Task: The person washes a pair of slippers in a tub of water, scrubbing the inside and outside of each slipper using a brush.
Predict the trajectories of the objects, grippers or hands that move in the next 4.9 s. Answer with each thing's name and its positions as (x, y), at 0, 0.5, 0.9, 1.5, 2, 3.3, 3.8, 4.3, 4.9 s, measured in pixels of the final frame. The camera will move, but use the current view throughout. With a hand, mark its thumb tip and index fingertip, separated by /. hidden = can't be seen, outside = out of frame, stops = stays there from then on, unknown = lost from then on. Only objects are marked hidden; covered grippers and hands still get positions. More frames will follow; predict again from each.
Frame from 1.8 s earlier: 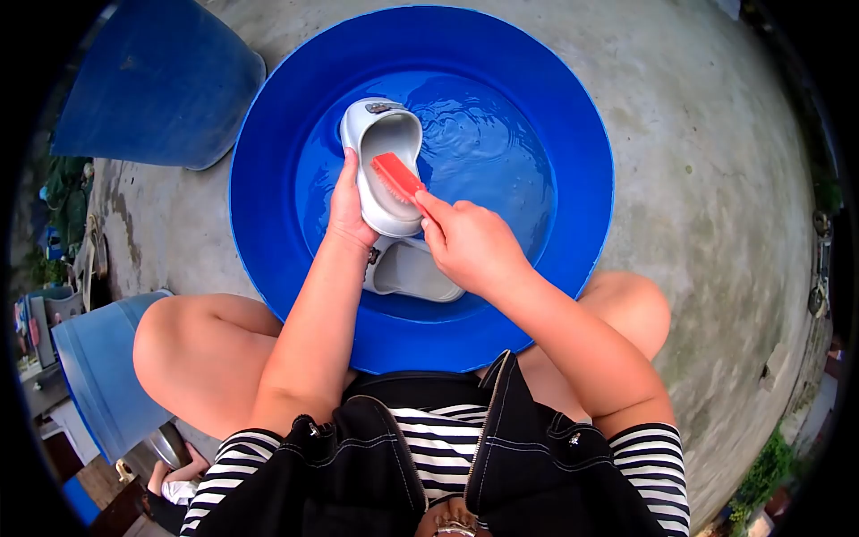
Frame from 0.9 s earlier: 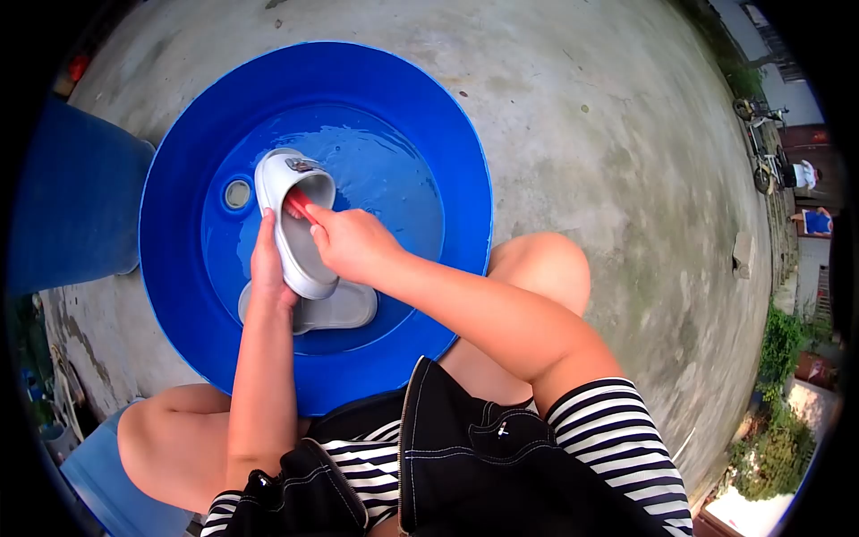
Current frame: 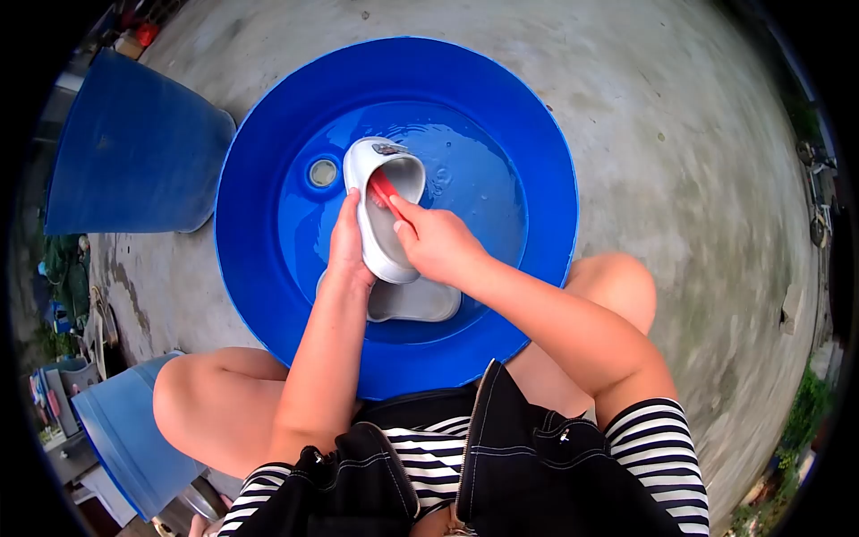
white slipper with bear design: (384, 208) (347, 208) (379, 205) (344, 190) (354, 191) (319, 203) (338, 205) (400, 206) (354, 202)
red scrubbing brush: (387, 193) (364, 238) (394, 190) (381, 208) (380, 195) (497, 168) (358, 227) (402, 179) (369, 233)
left hand: (350, 190)/(379, 188) (317, 199)/(352, 191) (344, 188)/(374, 180) (313, 184)/(340, 172) (322, 182)/(350, 170) (295, 204)/(312, 194) (306, 204)/(344, 188) (361, 196)/(392, 183) (320, 204)/(357, 190)
right hand: (402, 225)/(396, 201) (392, 277)/(385, 248) (421, 226)/(422, 201) (417, 251)/(410, 219) (410, 239)/(406, 209) (496, 196)/(508, 180) (391, 254)/(385, 232) (413, 212)/(417, 193) (397, 274)/(396, 245)

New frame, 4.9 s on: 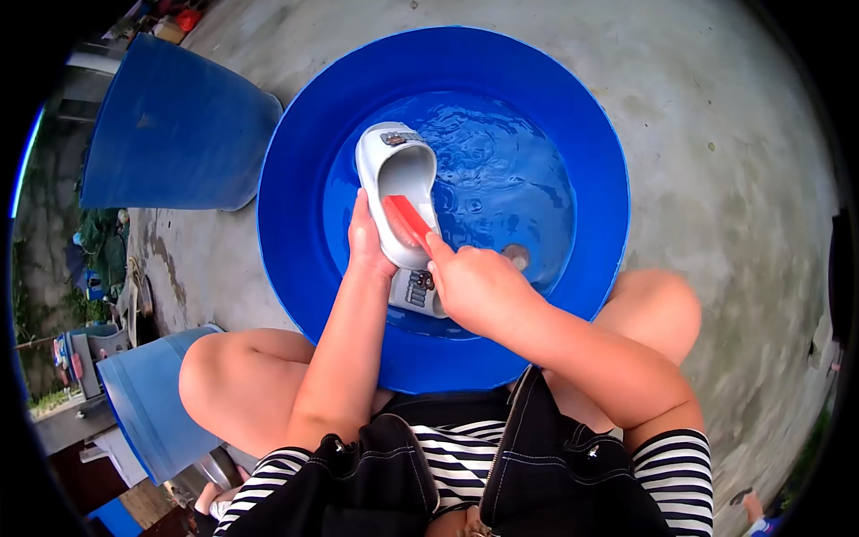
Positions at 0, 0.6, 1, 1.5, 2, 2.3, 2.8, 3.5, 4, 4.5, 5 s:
white slipper with bear design: (399, 192) (377, 183) (417, 189) (432, 193) (408, 187) (395, 206) (410, 211) (412, 213) (415, 220) (439, 225) (400, 217)
red scrubbing brush: (412, 224) (408, 243) (429, 174) (441, 177) (418, 193) (410, 217) (425, 197) (422, 198) (435, 215) (425, 153) (416, 225)
left hand: (364, 192)/(403, 180) (343, 183)/(383, 167) (375, 183)/(407, 169) (396, 183)/(427, 171) (373, 181)/(411, 173) (327, 189)/(388, 167) (352, 174)/(404, 159) (362, 171)/(412, 161) (373, 176)/(416, 171) (392, 176)/(434, 171) (355, 175)/(407, 166)
right hand: (437, 268)/(438, 239) (441, 290)/(441, 256) (454, 217)/(453, 187) (453, 212)/(457, 189) (437, 238)/(439, 208) (434, 252)/(423, 224) (437, 223)/(435, 195) (433, 225)/(435, 199) (440, 236)/(444, 212) (448, 213)/(454, 201) (432, 265)/(432, 235)

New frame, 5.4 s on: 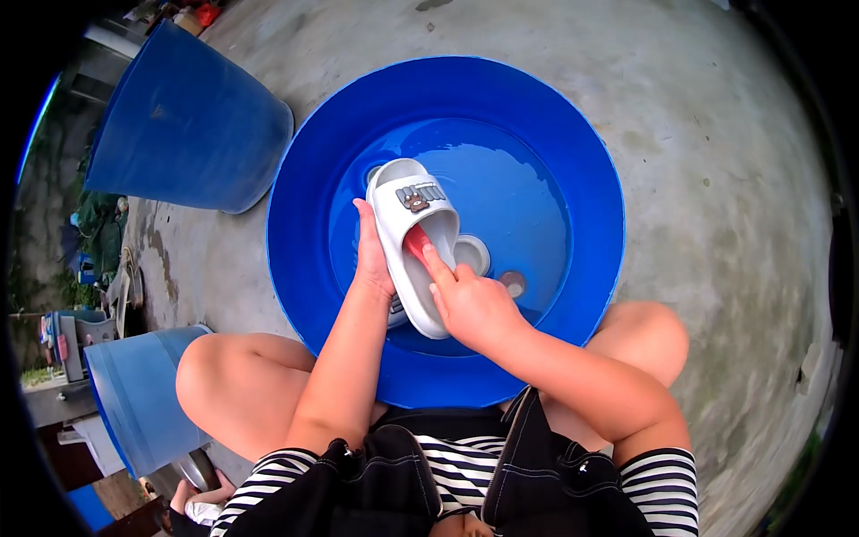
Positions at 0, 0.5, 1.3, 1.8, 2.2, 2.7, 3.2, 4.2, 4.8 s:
white slipper with bear design: (416, 244) (443, 249) (454, 249) (383, 230) (387, 238) (419, 218) (426, 192) (433, 157) (433, 157)
white slipper with bear design: (400, 309) (400, 309) (400, 309) (400, 309) (400, 309) (400, 309) (400, 309) (446, 274) (430, 212)
red scrubbing brush: (420, 246) (420, 177) (431, 172) (474, 189) (468, 224) (458, 224) (470, 216) (472, 188) (499, 168)
left hand: (352, 195)/(424, 185) (393, 194)/(447, 190) (400, 195)/(450, 188) (323, 207)/(366, 181) (327, 213)/(367, 190) (361, 190)/(411, 174) (378, 186)/(382, 161) (427, 257)/(444, 246) (462, 241)/(456, 252)
right hand: (437, 291)/(433, 254) (451, 250)/(459, 231) (457, 242)/(462, 224) (501, 218)/(495, 205) (487, 237)/(483, 226) (460, 238)/(457, 204) (485, 238)/(472, 200) (498, 217)/(506, 201) (495, 211)/(499, 203)

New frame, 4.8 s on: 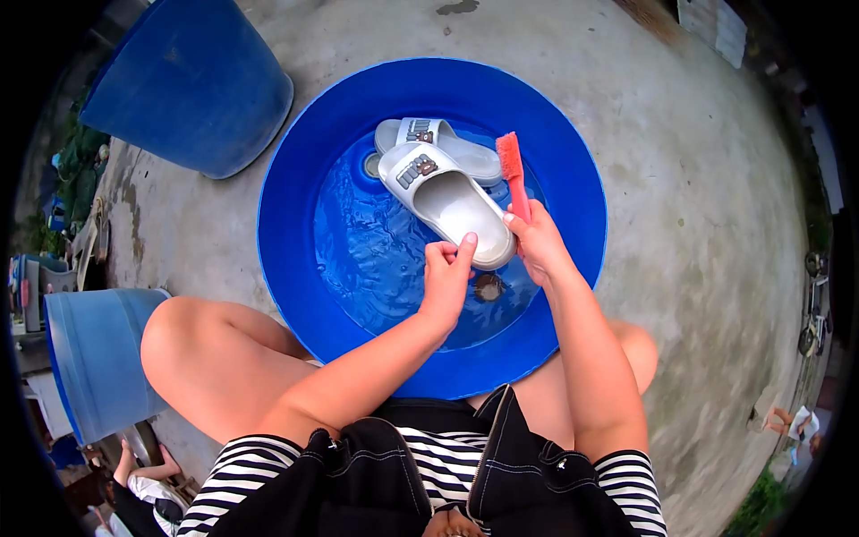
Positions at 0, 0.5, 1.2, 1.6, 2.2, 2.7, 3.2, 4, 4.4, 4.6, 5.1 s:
white slipper with bear design: (447, 203) (400, 242) (434, 210) (421, 206) (420, 205) (398, 205) (411, 213) (407, 214) (409, 222) (434, 227) (429, 224)
red scrubbing brush: (514, 175) (496, 239) (448, 246) (450, 258) (450, 202) (430, 251) (433, 249) (433, 254) (421, 262) (436, 242) (434, 224)
left hand: (470, 237)/(457, 248) (416, 254)/(416, 248) (376, 191)/(412, 184) (387, 195)/(431, 196) (400, 194)/(446, 199) (390, 198)/(432, 205) (391, 205)/(433, 209) (391, 203)/(432, 212) (377, 205)/(432, 209) (401, 217)/(446, 220) (400, 211)/(442, 212)
right hand: (503, 214)/(506, 208) (504, 261)/(513, 238) (462, 287)/(454, 262) (466, 305)/(463, 274) (456, 238)/(460, 209) (446, 293)/(443, 262) (442, 295)/(442, 264) (442, 294)/(444, 266) (436, 307)/(434, 274) (443, 282)/(447, 252) (436, 265)/(444, 236)

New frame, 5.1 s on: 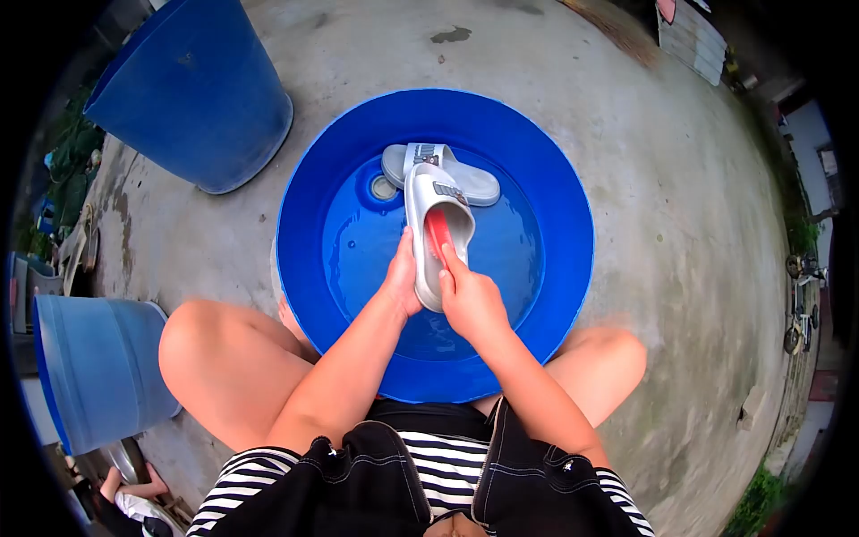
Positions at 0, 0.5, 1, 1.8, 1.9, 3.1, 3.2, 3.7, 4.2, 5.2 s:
white slipper with bear design: (438, 235) (375, 215) (386, 222) (427, 237) (440, 245) (458, 266) (442, 255) (425, 261) (418, 254) (433, 267)
red scrubbing brush: (440, 236) (493, 268) (415, 276) (440, 251) (452, 247) (474, 254) (457, 255) (452, 280) (492, 253) (446, 267)
left hand: (406, 225)/(444, 227) (347, 217)/(379, 211) (361, 220)/(400, 216) (431, 263)/(436, 243) (441, 273)/(444, 251) (451, 290)/(455, 269) (439, 280)/(446, 261) (428, 276)/(436, 273) (416, 262)/(407, 259) (430, 275)/(419, 268)
right hand: (443, 273)/(449, 247) (496, 281)/(496, 270) (430, 314)/(424, 288) (453, 280)/(449, 259) (463, 267)/(462, 248) (476, 269)/(479, 250) (462, 284)/(462, 262) (474, 295)/(469, 278) (506, 277)/(504, 271) (454, 290)/(454, 274)

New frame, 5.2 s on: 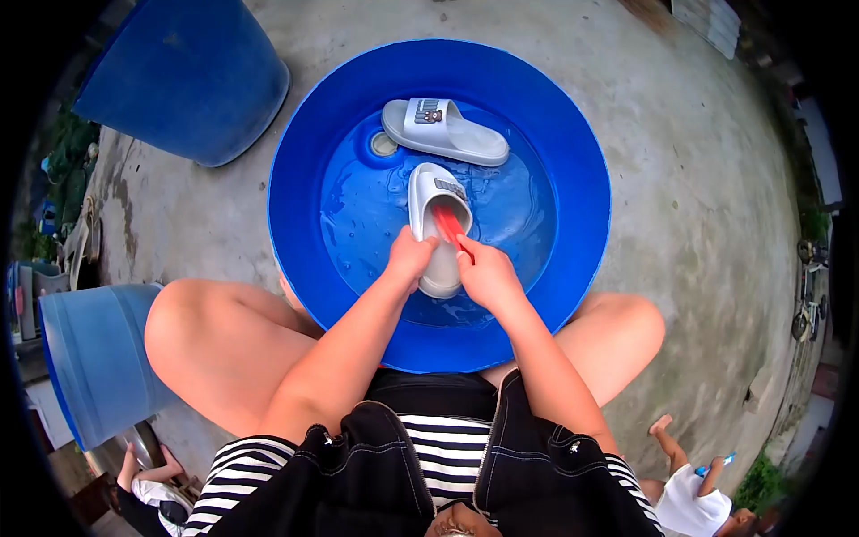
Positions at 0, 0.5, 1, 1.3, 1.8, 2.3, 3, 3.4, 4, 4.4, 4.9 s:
white slipper with bear design: (439, 228) (445, 231) (431, 219) (447, 206) (431, 148) (440, 151) (417, 150) (440, 161) (409, 141) (410, 134) (429, 149)
red scrubbing brush: (452, 228) (461, 222) (549, 157) (515, 155) (500, 167) (479, 197) (463, 192) (473, 200) (452, 194) (453, 190) (466, 193)
left hand: (436, 237)/(425, 229) (440, 242)/(431, 232) (413, 233)/(422, 200) (383, 173)/(382, 135) (438, 192)/(432, 171) (446, 199)/(441, 168) (428, 194)/(419, 173) (452, 206)/(428, 190) (420, 192)/(401, 178) (422, 191)/(402, 173) (439, 196)/(419, 181)
right hand: (461, 252)/(461, 235) (469, 239)/(470, 223) (553, 206)/(557, 188) (509, 196)/(517, 183) (496, 208)/(500, 194) (485, 219)/(482, 190) (474, 222)/(470, 200) (475, 214)/(473, 191) (464, 222)/(459, 198) (466, 216)/(460, 195) (472, 210)/(468, 185)

